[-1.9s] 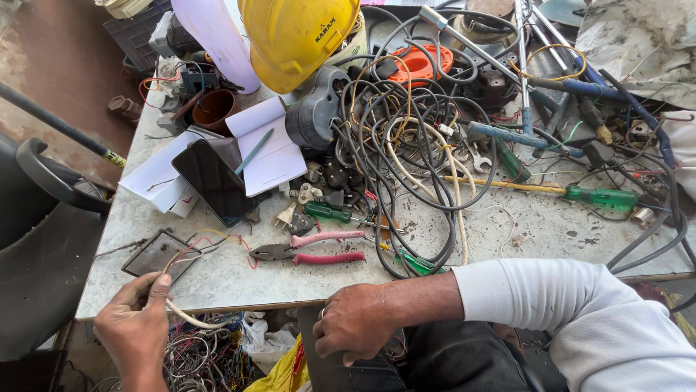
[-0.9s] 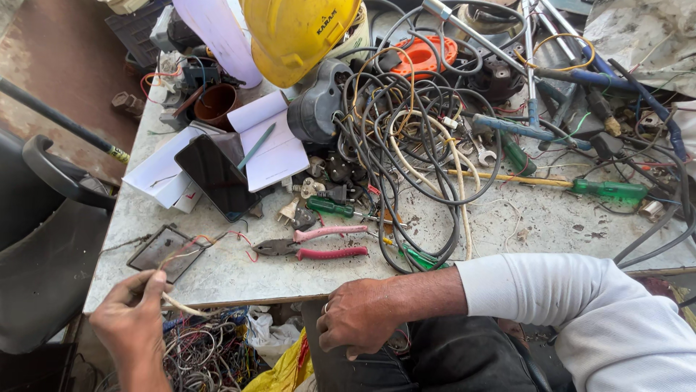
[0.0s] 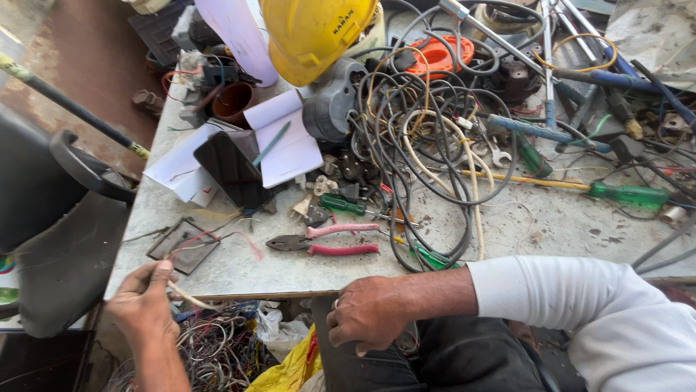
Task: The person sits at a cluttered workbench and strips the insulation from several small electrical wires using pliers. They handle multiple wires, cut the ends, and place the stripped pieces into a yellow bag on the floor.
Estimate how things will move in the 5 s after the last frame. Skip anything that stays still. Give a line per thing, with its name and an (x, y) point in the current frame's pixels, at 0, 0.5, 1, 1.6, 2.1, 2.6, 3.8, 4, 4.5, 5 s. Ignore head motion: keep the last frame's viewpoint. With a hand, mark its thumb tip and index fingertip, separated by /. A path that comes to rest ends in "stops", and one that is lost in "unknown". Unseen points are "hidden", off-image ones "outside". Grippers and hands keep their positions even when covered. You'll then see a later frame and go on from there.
short white cable with exposed colored wires: (179, 293) (190, 288) (197, 283) (176, 291) (159, 286) (153, 270) (191, 368) stops
left hand: (168, 261)/(160, 259) (164, 271)/(162, 268) (169, 267)/(169, 262) (129, 276)/(123, 270) (87, 270)/(82, 264) (94, 268)/(89, 262) outside outside (279, 388)/(274, 391) (366, 345)/(359, 336)
right hand: (364, 359)/(340, 343) (362, 354)/(341, 337) (360, 350)/(340, 335) (365, 348)/(340, 332) (365, 347)/(340, 332) (365, 347)/(342, 331) (404, 295)/(380, 283) (414, 295)/(386, 282) (439, 300)/(399, 289) (470, 182)/(441, 167)

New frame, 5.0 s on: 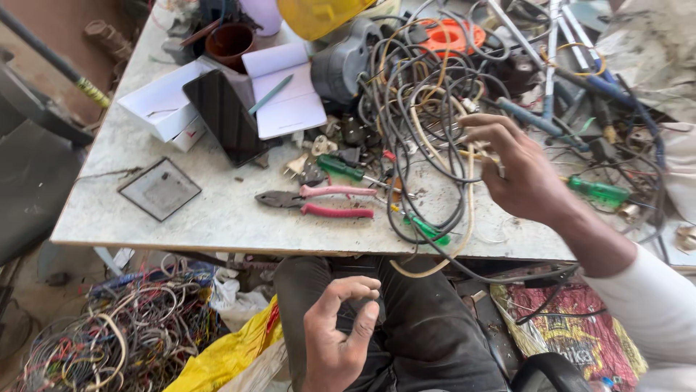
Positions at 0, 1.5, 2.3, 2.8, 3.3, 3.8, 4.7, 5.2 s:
coiled cream wire: hidden (390, 126) (394, 97) (446, 91) (404, 187) (395, 228) (388, 171) (372, 245)
tangle of dark gray and white cables: (430, 136) (430, 136) (429, 142) (457, 128) (439, 134) stops
left hand: (372, 303)/(366, 294) (356, 272)/(357, 267) (356, 275)/(358, 269) (365, 277)/(365, 272) (396, 293)/(403, 273) (394, 292)/(394, 278) (360, 287)/(363, 279) (327, 267)/(359, 243)
right hand: (490, 159)/(469, 139) (427, 146)/(413, 144) (415, 85)/(407, 86) (545, 42)/(545, 38) (443, 328)/(426, 315) (399, 194)/(378, 183) (405, 197)/(403, 186) (381, 301)/(372, 288)

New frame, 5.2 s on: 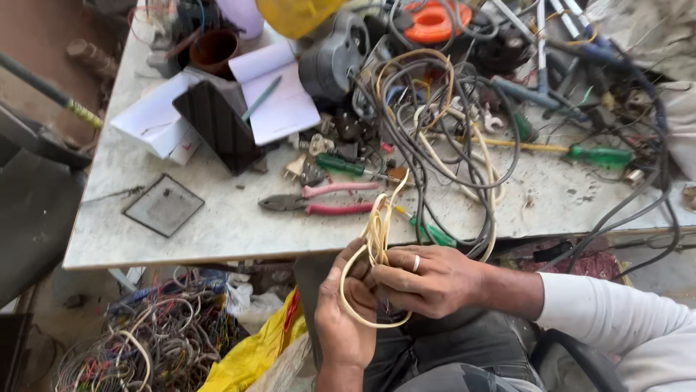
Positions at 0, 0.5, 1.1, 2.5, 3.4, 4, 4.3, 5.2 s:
coiled cream wire: (375, 245) (378, 276) (217, 381) (142, 230) (176, 346) (231, 316) (232, 313) (220, 327)
tangle of dark gray and white cables: (451, 147) (451, 147) (477, 145) (427, 142) hidden hidden hidden (458, 142)
left hand: (334, 272)/(362, 244) (369, 266)/(367, 246) (171, 367)/(177, 329) (136, 234)/(103, 221) (178, 356)/(154, 354) (251, 344)/(217, 331) (245, 339)/(225, 325) (218, 356)/(201, 339)
right hand: (391, 299)/(380, 288) (418, 254)/(408, 233) (446, 188)/(453, 157) (443, 224)/(445, 201) (251, 310)/(255, 331) (245, 332)/(241, 317) (246, 332)/(249, 321) (242, 341)/(238, 319)

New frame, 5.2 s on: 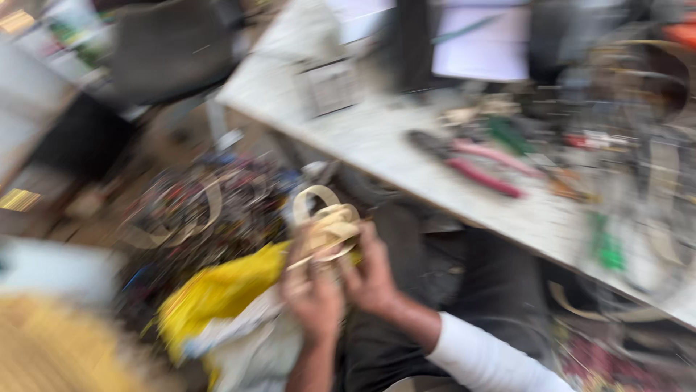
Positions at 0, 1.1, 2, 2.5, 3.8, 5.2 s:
coiled cream wire: (328, 225) (357, 257) (377, 249) (397, 280) hidden hidden
left hand: (319, 249)/(311, 226) (337, 253)/(336, 235) (355, 250)/(356, 241) (383, 271)/(378, 250) (399, 274)/(394, 253) (461, 264)/(457, 239)
right hand: (337, 249)/(344, 229) (398, 285)/(390, 275) (383, 283)/(396, 258) (414, 281)/(405, 268) outside outside

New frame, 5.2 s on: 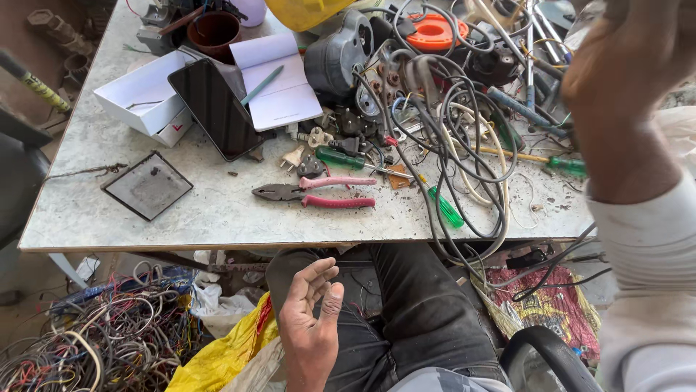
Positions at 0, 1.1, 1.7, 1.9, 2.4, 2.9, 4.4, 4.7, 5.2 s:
thin yellow wire: (506, 27) (316, 285) (290, 283) (242, 264) (183, 211) (122, 274) hidden hidden hidden
left hand: (340, 286)/(329, 264) (306, 274)/(261, 250) (255, 283)/(258, 279) (204, 270)/(195, 262) (146, 221)/(142, 224) (61, 279)/(54, 277) (431, 254)/(419, 229) (419, 252)/(409, 233) (416, 259)/(407, 238)
right hand: outside (380, 287)/(358, 288) (329, 264)/(319, 258) (324, 267)/(324, 241) (331, 260)/(332, 236) (331, 262)/(330, 243) (531, 199)/(559, 162) (520, 184)/(530, 148) (510, 157)/(522, 120)

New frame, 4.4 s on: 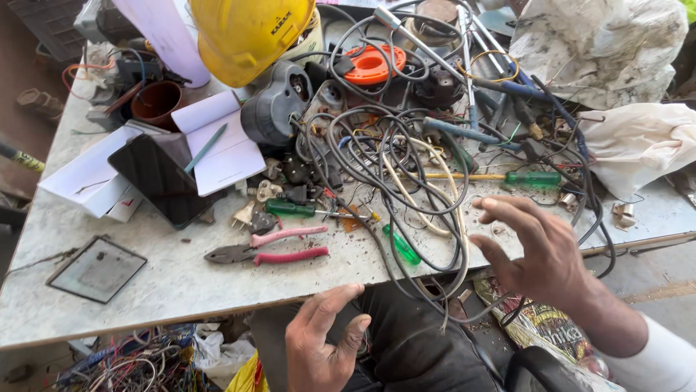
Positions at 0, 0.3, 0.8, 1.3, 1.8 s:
left hand: (369, 314)/(354, 287) (361, 310)/(351, 287) (352, 323)/(343, 298) (346, 334)/(339, 309) (334, 337)/(329, 313)
right hand: (472, 238)/(486, 200) (463, 219)/(464, 181) (450, 190)/(451, 153) (448, 172)/(444, 136) (468, 172)/(463, 141)

